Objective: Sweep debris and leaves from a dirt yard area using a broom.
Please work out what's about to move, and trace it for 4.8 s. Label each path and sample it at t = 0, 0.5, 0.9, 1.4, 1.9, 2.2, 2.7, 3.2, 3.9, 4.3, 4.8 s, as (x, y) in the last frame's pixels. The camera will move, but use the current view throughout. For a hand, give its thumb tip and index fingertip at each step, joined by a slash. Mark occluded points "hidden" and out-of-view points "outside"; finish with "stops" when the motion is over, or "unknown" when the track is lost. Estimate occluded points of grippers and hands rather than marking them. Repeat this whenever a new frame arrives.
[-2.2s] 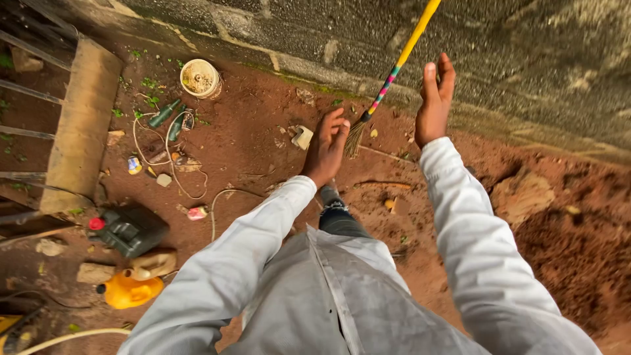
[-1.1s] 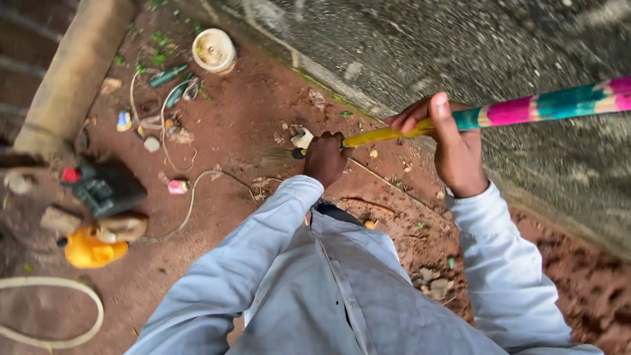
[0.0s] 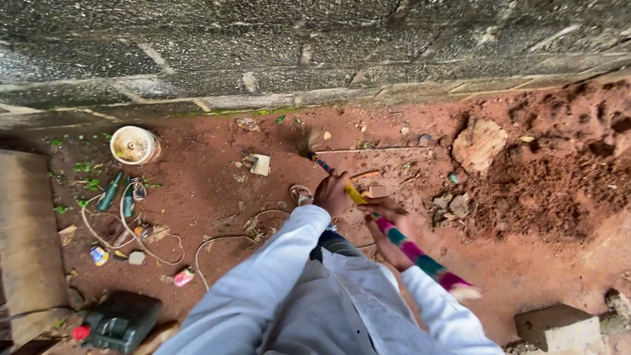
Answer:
broom with colourful striped handle: (353, 193) (335, 183) (271, 183) (252, 189) (245, 200) (252, 228) (263, 252) (275, 252) (265, 256) (273, 248) (273, 248)
off-white carton scrap: (260, 165) (260, 165) (260, 165) (260, 165) (260, 165) (260, 165) (216, 211) (239, 208) (272, 203) (252, 197) (303, 151)
left hand: (345, 188)/(347, 181) (329, 176)/(327, 173) (275, 170)/(275, 171) (262, 177)/(261, 174) (253, 184)/(249, 178) (257, 202)/(255, 197) (275, 222)/(272, 221) (293, 222)/(285, 220) (268, 227)/(266, 224) (278, 221)/(277, 222) (273, 221)/(273, 219)
right hand: (367, 218)/(358, 207) (354, 200)/(346, 195) (292, 196)/(283, 191) (269, 209)/(259, 203) (264, 215)/(254, 210) (280, 254)/(265, 250) (287, 276)/(276, 269) (296, 285)/(280, 279) (284, 280)/(273, 277) (291, 265)/(283, 261) (294, 266)/(285, 262)

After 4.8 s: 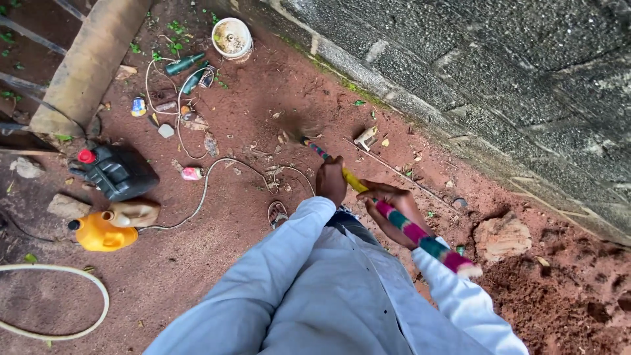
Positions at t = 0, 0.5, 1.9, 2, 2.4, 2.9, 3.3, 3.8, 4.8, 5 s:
broom with colourful striped handle: (353, 180) (356, 182) (300, 213) (309, 219) (317, 199) (341, 179) (332, 199) (324, 229) (315, 251) (296, 229)
left hand: (344, 166)/(345, 165) (343, 167)/(345, 159) (294, 201)/(291, 194) (299, 204)/(299, 192) (308, 192)/(306, 186) (330, 180)/(324, 175) (320, 199)/(317, 195) (313, 223)/(310, 219) (299, 225)/(297, 220) (286, 205)/(287, 201)
right hand: (369, 204)/(361, 196) (372, 208)/(365, 200) (309, 240)/(301, 235) (318, 250)/(310, 245) (329, 223)/(321, 219) (369, 188)/(359, 187) (359, 207)/(348, 209) (340, 248)/(333, 250) (324, 295)/(315, 289) (302, 271)/(296, 266)

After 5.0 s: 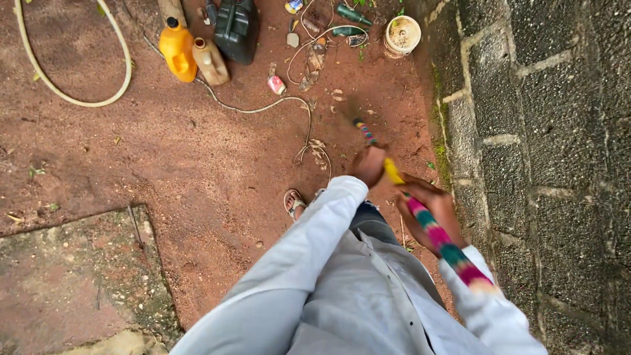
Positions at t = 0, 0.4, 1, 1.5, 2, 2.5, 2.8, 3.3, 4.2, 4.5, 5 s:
broom with colourful striped handle: (392, 173) (405, 168) (441, 114) (496, 104) (497, 84) (462, 47) (448, 34) outside outside outside outside
small pink and white container: (277, 86) (277, 86) (277, 86) (277, 86) (277, 86) (277, 86) (277, 86) (277, 86) (277, 86) (277, 86) (284, 68)
left hand: (382, 156)/(384, 154) (384, 156)/(387, 153) (421, 115)/(421, 110) (472, 113)/(472, 106) (470, 83)/(468, 84) (434, 50)/(437, 42) (413, 46)/(412, 43) (386, 1)/outside outside outside outside
right hand: (399, 196)/(397, 188) (418, 192)/(411, 182) (463, 123)/(457, 116) (526, 108)/(520, 99) (530, 86)/(524, 76) (491, 52)/(484, 45) (489, 26)/(479, 22) outside outside outside outside

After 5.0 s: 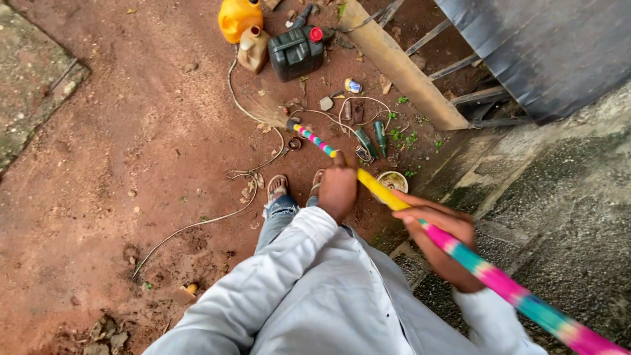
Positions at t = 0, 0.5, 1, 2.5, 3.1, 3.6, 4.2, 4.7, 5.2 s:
broom with colourful striped handle: (380, 190) (341, 186) (336, 203) (340, 231) (344, 219) (350, 217) (342, 209) (353, 221) (336, 222)
small pink and white container: (271, 115) (250, 118) (241, 107) stops
left hand: (349, 174)/(350, 166) (324, 171)/(326, 166) (329, 195)/(331, 194) (329, 208)/(332, 203) (334, 201)/(334, 204) (339, 198)/(340, 199) (339, 197)/(340, 196) (340, 197)/(340, 200) (320, 198)/(321, 198)
right hand: (407, 217)/(398, 213) (348, 209)/(341, 204) (337, 221)/(334, 214) (340, 258)/(335, 252) (341, 246)/(336, 239) (351, 240)/(347, 231) (327, 230)/(332, 222) (358, 247)/(353, 239) (338, 252)/(333, 241)

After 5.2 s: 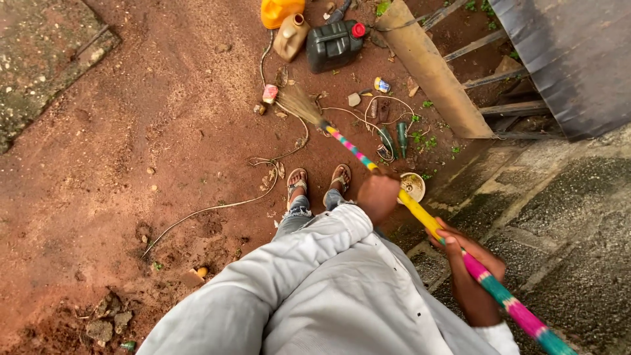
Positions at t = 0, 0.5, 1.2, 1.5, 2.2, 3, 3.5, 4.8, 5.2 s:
broom with colourful striped handle: (418, 212) (442, 217) (416, 174) (392, 165) (338, 150) (341, 153) (348, 163) (410, 125) (366, 116)
crumpled dirty plastic wrapper: (328, 125) (328, 125) (328, 125) (328, 125) (328, 125) (338, 133) (358, 131) (237, 87) (237, 87)
left hand: (387, 189)/(386, 189) (425, 197)/(427, 196) (384, 168)/(383, 169) (354, 164)/(353, 161) (320, 147)/(318, 145) (321, 151)/(319, 147) (325, 159)/(325, 155) (379, 129)/(385, 120) (342, 111)/(345, 97)
right hand: (446, 238)/(437, 228) (461, 241)/(458, 235) (479, 190)/(463, 188) (466, 155)/(449, 171) (344, 141)/(341, 131) (340, 133)/(340, 135) (361, 111)/(355, 122) (467, 111)/(447, 115) (391, 130)/(382, 116)

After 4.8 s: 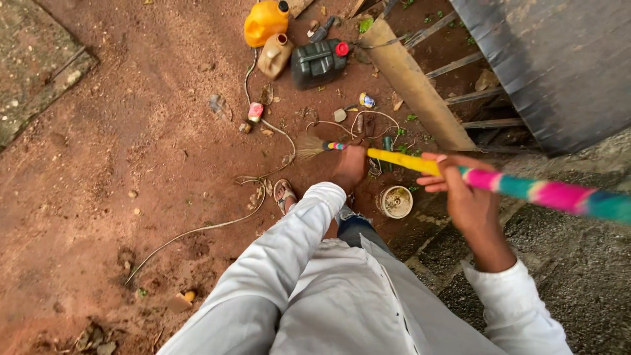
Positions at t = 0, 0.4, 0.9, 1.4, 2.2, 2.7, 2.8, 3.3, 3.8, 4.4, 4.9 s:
broom with colourful striped handle: (392, 158) (349, 149) (357, 151) (377, 152) (475, 136) (479, 105) (482, 108) (478, 98) (491, 101) (486, 110) (470, 140)
small pink and white container: (255, 112) (255, 112) (255, 112) (296, 92) (255, 102) stops
blue, yellow and white cup: (367, 101) (367, 101) (367, 101) (367, 101) (367, 101) (367, 101) (367, 101) (367, 101) (367, 101) (446, 66) (432, 47)
left hand: (363, 156)/(368, 148) (326, 138)/(329, 124) (335, 141)/(335, 137) (341, 146)/(339, 138) (449, 131)/(448, 126) (448, 107)/(446, 103) (447, 109)/(446, 104) (442, 101)/(439, 88) (457, 103)/(454, 91) (454, 116)/(451, 103) (434, 138)/(434, 130)
right hand: (445, 156)/(426, 157) (373, 172)/(364, 158) (389, 172)/(382, 159) (427, 166)/(416, 159) (504, 150)/(498, 139) (529, 109)/(520, 100) (535, 110)/(527, 103) (536, 108)/(524, 102) (544, 124)/(529, 110) (530, 125)/(519, 119) (512, 157)/(504, 148)

